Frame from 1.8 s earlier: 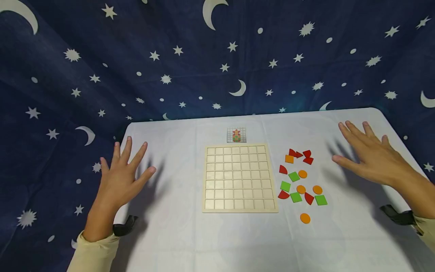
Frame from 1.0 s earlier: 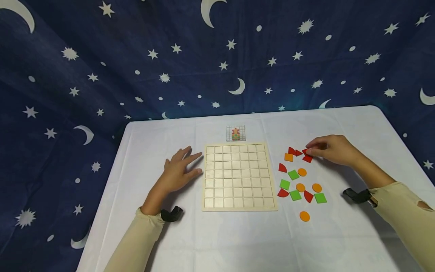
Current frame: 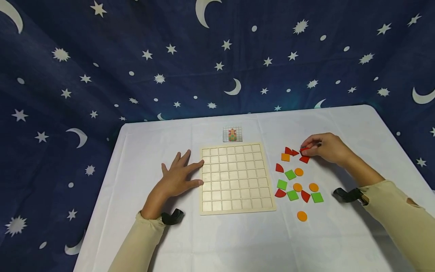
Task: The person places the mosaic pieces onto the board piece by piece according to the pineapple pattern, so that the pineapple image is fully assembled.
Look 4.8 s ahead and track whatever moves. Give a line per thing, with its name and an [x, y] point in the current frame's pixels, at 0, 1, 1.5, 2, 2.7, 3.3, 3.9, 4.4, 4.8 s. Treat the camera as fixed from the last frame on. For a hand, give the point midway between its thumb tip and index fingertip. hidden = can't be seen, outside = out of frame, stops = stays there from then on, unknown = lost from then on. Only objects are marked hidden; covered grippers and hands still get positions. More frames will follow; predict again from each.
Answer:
red triangle tile: [295, 153] [294, 153] [294, 152] [276, 144] [236, 154] [231, 159] stops
right hand: [304, 150] [296, 153] [294, 153] [278, 146] [239, 154] [233, 158] [233, 159] [234, 159] [239, 157]

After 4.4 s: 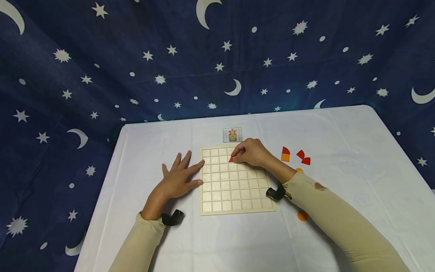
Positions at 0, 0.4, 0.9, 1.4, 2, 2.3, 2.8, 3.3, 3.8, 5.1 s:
orange square tile: [285, 157] [285, 157] [285, 157] [286, 158] [284, 159] [276, 156] [252, 160] [236, 164] [233, 166] [233, 166]
right hand: [234, 159] [240, 157] [275, 147] [290, 159] [288, 159] [281, 155] [256, 158] [240, 162] [237, 165] [258, 154]

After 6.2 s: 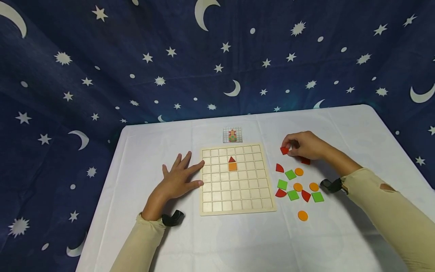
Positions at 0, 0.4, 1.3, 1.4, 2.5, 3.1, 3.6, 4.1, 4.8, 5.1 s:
red quarter-circle tile: [284, 150] [283, 151] [256, 157] [251, 159] [241, 166] stops
red quarter-circle tile: [300, 155] [300, 155] [300, 155] [300, 155] [300, 155] [300, 155] [300, 155] [299, 156] [278, 155] [255, 156]
right hand: [288, 152] [286, 152] [259, 157] [254, 158] [243, 164] [251, 159] [297, 149] [300, 157] [276, 158] [253, 159]

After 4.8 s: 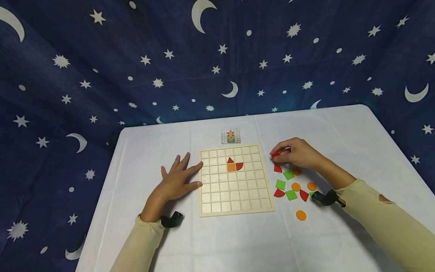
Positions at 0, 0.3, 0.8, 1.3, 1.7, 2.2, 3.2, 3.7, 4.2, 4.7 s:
red quarter-circle tile: [275, 155] [252, 157] [225, 164] [222, 168] stops
orange round tile: [297, 172] [297, 172] [297, 172] [297, 172] [297, 172] [297, 172] [296, 168] [296, 167] [277, 167] [259, 170]
right hand: [274, 158] [252, 160] [227, 166] [223, 169] [225, 169] [226, 169] [292, 172] [296, 170] [279, 168] [262, 169]

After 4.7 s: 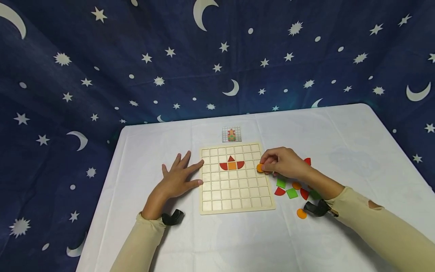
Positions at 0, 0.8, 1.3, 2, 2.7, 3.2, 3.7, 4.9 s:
orange round tile: [260, 168] [233, 175] stops
red quarter-circle tile: [308, 161] [308, 161] [308, 161] [308, 161] [307, 162] [308, 161] [286, 161] [243, 173]
right hand: [263, 168] [236, 175] [235, 176] [270, 163] [313, 166] [311, 165] [288, 163] [245, 173]

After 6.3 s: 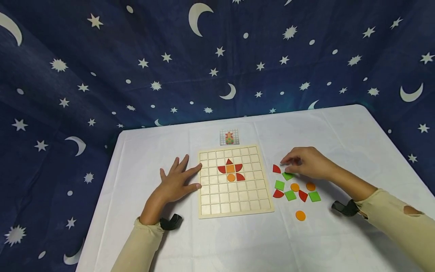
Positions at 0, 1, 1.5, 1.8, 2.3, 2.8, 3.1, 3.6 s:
red quarter-circle tile: [277, 169] [264, 161] [231, 174] [224, 176] stops
right hand: [284, 168] [264, 165] [234, 173] [227, 175] [224, 177] [225, 179] [225, 179] [246, 171]

